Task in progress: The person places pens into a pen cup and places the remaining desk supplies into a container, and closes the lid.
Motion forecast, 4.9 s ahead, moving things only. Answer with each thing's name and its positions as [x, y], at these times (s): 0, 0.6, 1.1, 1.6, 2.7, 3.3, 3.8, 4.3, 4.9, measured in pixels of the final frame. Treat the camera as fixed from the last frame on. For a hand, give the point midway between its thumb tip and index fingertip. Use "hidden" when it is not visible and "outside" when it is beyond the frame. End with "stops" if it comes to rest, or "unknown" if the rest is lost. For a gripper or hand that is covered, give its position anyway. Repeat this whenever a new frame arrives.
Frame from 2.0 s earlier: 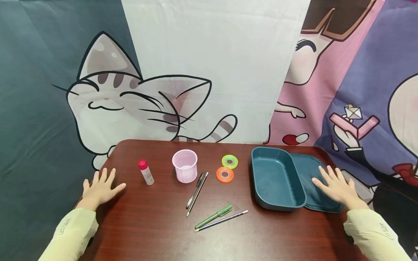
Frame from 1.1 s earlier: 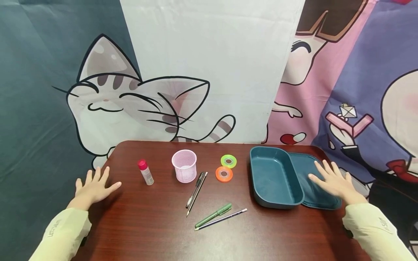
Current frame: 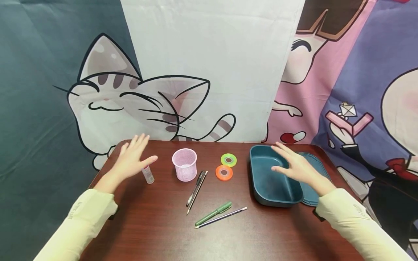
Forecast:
blue patterned pencil: [221, 217] [221, 217] [221, 217] [220, 218] [218, 219] [217, 178] [214, 156] [208, 150] [199, 151]
left hand: [151, 146] [174, 157] [176, 159] stops
right hand: [273, 159] [243, 184] [236, 207] [239, 214] [241, 212] [241, 180] [236, 155] [226, 147] [214, 143]

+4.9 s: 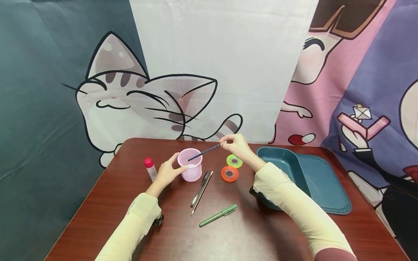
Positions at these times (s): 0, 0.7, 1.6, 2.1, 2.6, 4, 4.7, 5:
blue patterned pencil: [205, 152] [201, 156] [198, 160] [197, 157] stops
green pen: [218, 215] [218, 215] [218, 215] [218, 215] [218, 215] [218, 215] [218, 210] [217, 202]
right hand: [220, 144] [212, 146] [207, 152] [213, 160] [219, 177] [230, 214] [232, 208] [231, 201]

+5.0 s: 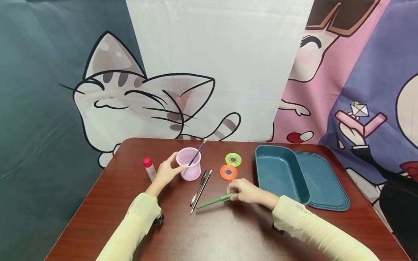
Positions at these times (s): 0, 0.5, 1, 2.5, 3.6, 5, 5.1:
green pen: [216, 200] [212, 174] [205, 153] [195, 157] stops
right hand: [230, 199] [225, 172] [217, 152] [200, 146] [206, 154] [209, 181] [210, 182]

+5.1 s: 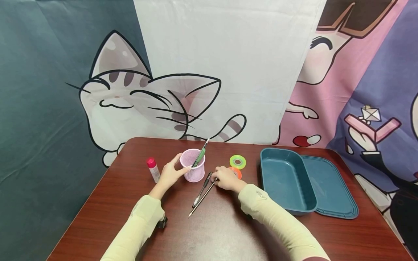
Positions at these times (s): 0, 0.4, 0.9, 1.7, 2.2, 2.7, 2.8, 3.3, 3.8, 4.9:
black pencil: [203, 197] [200, 196] [201, 191] [210, 165] [210, 145] [210, 144] [210, 145] [206, 150] [204, 157] [202, 158]
right hand: [214, 184] [215, 185] [220, 181] [228, 163] [229, 146] [226, 140] [225, 139] [219, 141] [214, 145] [211, 151]

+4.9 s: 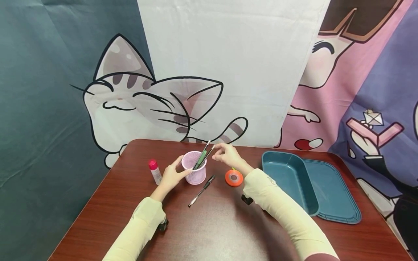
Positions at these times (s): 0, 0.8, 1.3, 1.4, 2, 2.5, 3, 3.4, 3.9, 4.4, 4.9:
clear pen with black cap: [202, 191] [202, 191] [200, 191] [200, 192] [199, 186] [206, 179] [211, 163] [209, 153] [204, 160] [203, 163] [201, 165]
right hand: [213, 154] [209, 182] [211, 185] [211, 186] [212, 185] [221, 177] [228, 162] [224, 152] [214, 154] [211, 154] [206, 156]

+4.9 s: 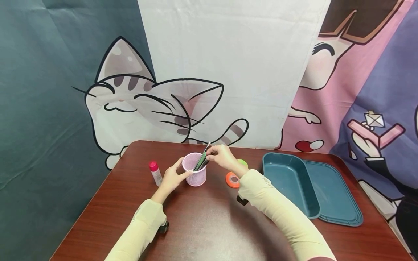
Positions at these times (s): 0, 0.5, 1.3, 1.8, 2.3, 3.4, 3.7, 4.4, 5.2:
left hand: [187, 165] [187, 164] [187, 164] [186, 164] [195, 163] [230, 182] [232, 180] stops
right hand: [206, 157] [206, 155] [235, 157] [262, 161] [289, 162] [312, 175] stops

